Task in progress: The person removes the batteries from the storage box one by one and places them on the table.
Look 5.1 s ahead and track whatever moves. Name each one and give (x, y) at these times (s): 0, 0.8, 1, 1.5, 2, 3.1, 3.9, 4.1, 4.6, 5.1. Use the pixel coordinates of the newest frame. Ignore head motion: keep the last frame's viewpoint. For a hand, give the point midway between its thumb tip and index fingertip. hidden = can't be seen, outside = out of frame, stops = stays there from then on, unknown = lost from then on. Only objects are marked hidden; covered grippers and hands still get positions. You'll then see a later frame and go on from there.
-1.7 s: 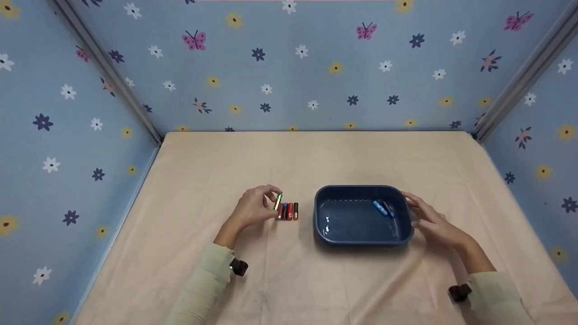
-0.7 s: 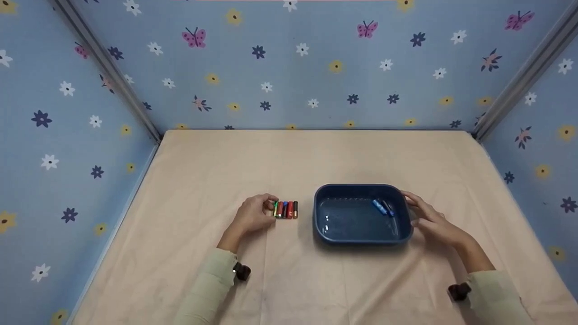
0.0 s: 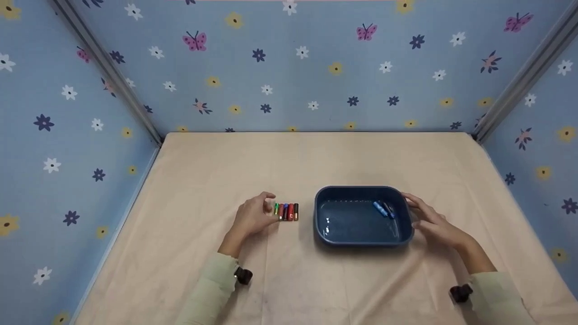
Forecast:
left hand: (271, 203) (285, 198) (290, 199) (307, 195) (321, 196) (359, 203) (368, 200) (371, 201) (372, 204) (373, 209)

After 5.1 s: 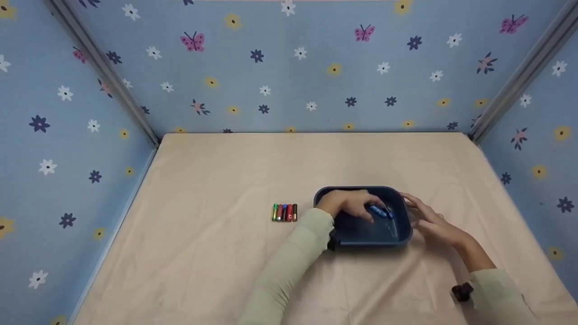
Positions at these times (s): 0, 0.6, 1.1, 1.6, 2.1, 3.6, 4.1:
light blue battery: (378, 211) (378, 215) (377, 216) (377, 218) (377, 222) (372, 240) (372, 240)
left hand: (372, 210) (368, 206) (369, 209) (370, 217) (371, 217) (369, 224) (368, 233)

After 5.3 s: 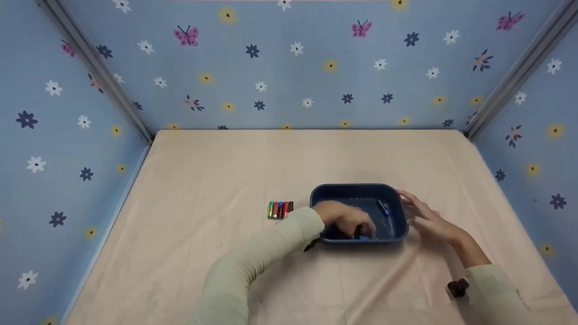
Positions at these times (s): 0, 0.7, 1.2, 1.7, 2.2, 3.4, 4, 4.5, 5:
light blue battery: (366, 237) (365, 238) (363, 236) (363, 236) (362, 230) (333, 211) (302, 204) (281, 198) (265, 193)
left hand: (355, 233) (359, 232) (357, 231) (356, 232) (355, 227) (328, 208) (296, 201) (275, 196) (261, 191)

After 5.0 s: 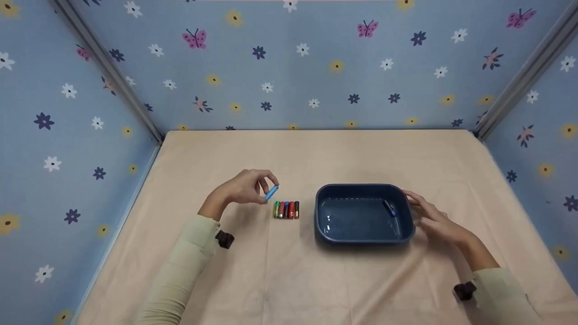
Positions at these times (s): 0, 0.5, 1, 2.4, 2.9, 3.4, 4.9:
light blue battery: (271, 192) (269, 189) (271, 205) stops
left hand: (267, 190) (265, 186) (267, 202) (262, 195) (272, 193) (289, 194) (361, 194)

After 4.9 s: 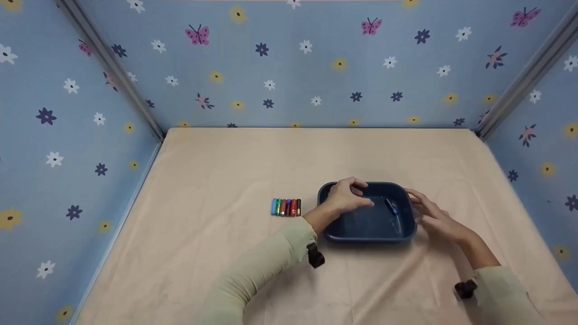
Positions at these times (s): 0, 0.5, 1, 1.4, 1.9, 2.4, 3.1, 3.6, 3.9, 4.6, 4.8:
black and blue battery: (392, 207) (392, 207) (392, 207) (392, 207) (390, 206) (389, 205) (387, 206) (384, 204) (379, 205) (361, 202) (358, 199)
left hand: (364, 192) (377, 195) (385, 200) (385, 201) (387, 203) (385, 203) (384, 206) (380, 203) (376, 204) (355, 199) (352, 197)

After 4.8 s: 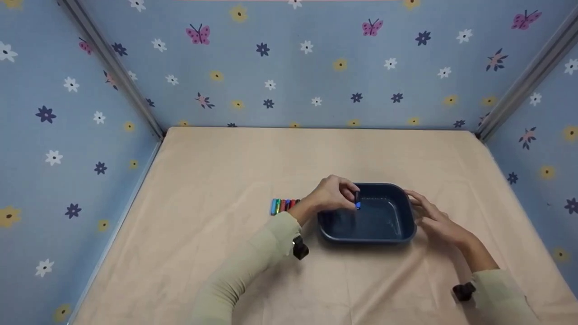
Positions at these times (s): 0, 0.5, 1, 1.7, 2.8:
black and blue battery: (358, 200) (344, 195) (315, 189) (276, 193) (268, 207)
left hand: (351, 198) (336, 192) (307, 187) (268, 190) (261, 204)

